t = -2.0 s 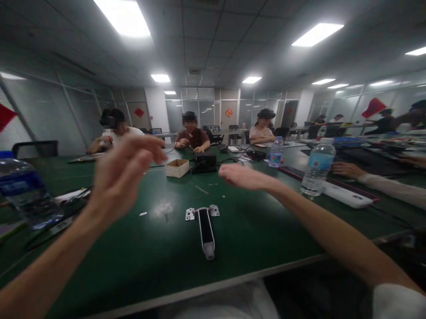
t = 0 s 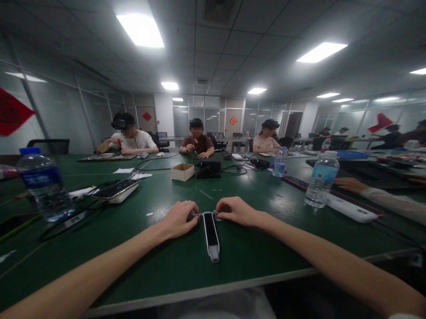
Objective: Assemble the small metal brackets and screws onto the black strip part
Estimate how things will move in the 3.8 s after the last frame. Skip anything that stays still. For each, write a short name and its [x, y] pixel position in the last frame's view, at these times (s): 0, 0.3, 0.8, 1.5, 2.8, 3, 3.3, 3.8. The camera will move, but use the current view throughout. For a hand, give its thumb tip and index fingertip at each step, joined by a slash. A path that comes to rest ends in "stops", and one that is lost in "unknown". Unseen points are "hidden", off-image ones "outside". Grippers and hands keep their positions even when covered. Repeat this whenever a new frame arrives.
left hand: [198, 218]/[197, 217] [198, 217]/[197, 217] [197, 218]/[197, 217] [196, 218]/[197, 218] [195, 218]/[197, 218] [196, 218]/[197, 218] [196, 216]/[197, 214] [190, 210]/[192, 208]
right hand: [218, 218]/[217, 215] [218, 218]/[218, 215] [218, 218]/[218, 214] [218, 217]/[217, 215] [218, 210]/[217, 213] [219, 213]/[217, 213] [230, 202]/[223, 197] [226, 203]/[226, 200]

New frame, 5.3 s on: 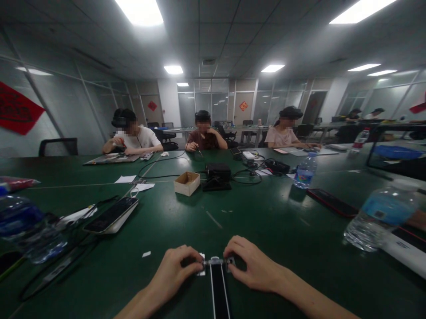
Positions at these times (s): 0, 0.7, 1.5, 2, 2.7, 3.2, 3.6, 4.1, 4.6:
black strip part with silver frame and metal brackets: [218, 287] [216, 272] [220, 290] [220, 288] [219, 287] [218, 285] [219, 282] [219, 284] [220, 289]

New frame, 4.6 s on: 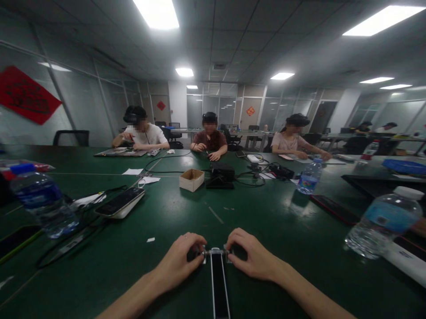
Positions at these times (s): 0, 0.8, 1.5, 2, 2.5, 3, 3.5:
black strip part with silver frame and metal brackets: [218, 280] [218, 283] [297, 208] [300, 203] stops
left hand: [200, 257]/[206, 248] [199, 246]/[201, 239] [194, 242]/[197, 239] [195, 243]/[199, 242] [194, 246]/[199, 245] stops
right hand: [232, 256]/[228, 254] [209, 282]/[203, 247] [294, 208]/[284, 201] [297, 201]/[290, 194] stops

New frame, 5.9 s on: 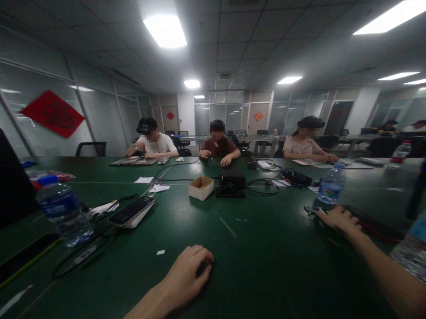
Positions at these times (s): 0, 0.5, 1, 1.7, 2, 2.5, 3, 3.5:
black strip part with silver frame and metal brackets: hidden hidden [327, 214] [322, 214] [323, 213] [322, 211] [318, 213] [320, 210]

